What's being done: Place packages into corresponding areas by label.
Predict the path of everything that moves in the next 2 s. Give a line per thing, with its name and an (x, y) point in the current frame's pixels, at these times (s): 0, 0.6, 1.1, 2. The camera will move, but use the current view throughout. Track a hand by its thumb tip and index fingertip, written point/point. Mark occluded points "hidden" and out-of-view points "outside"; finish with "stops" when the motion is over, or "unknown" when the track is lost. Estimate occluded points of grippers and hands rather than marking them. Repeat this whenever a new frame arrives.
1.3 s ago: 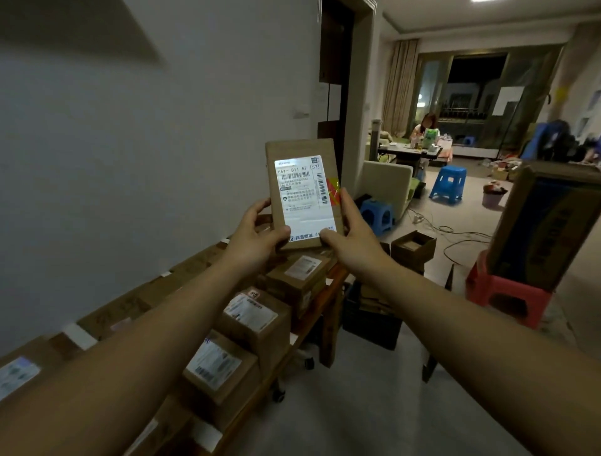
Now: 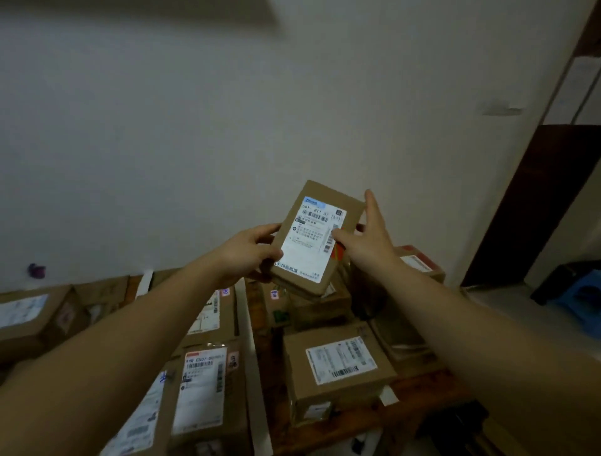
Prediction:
brown cardboard parcel with white shipping label: (313, 239) (323, 264) (301, 229) (296, 239)
left hand: (282, 255)/(288, 222) (289, 262)/(272, 259) (283, 242)/(261, 215) (279, 245)/(269, 230)
right hand: (330, 230)/(364, 188) (347, 268)/(356, 235) (318, 236)/(331, 207) (309, 245)/(307, 228)

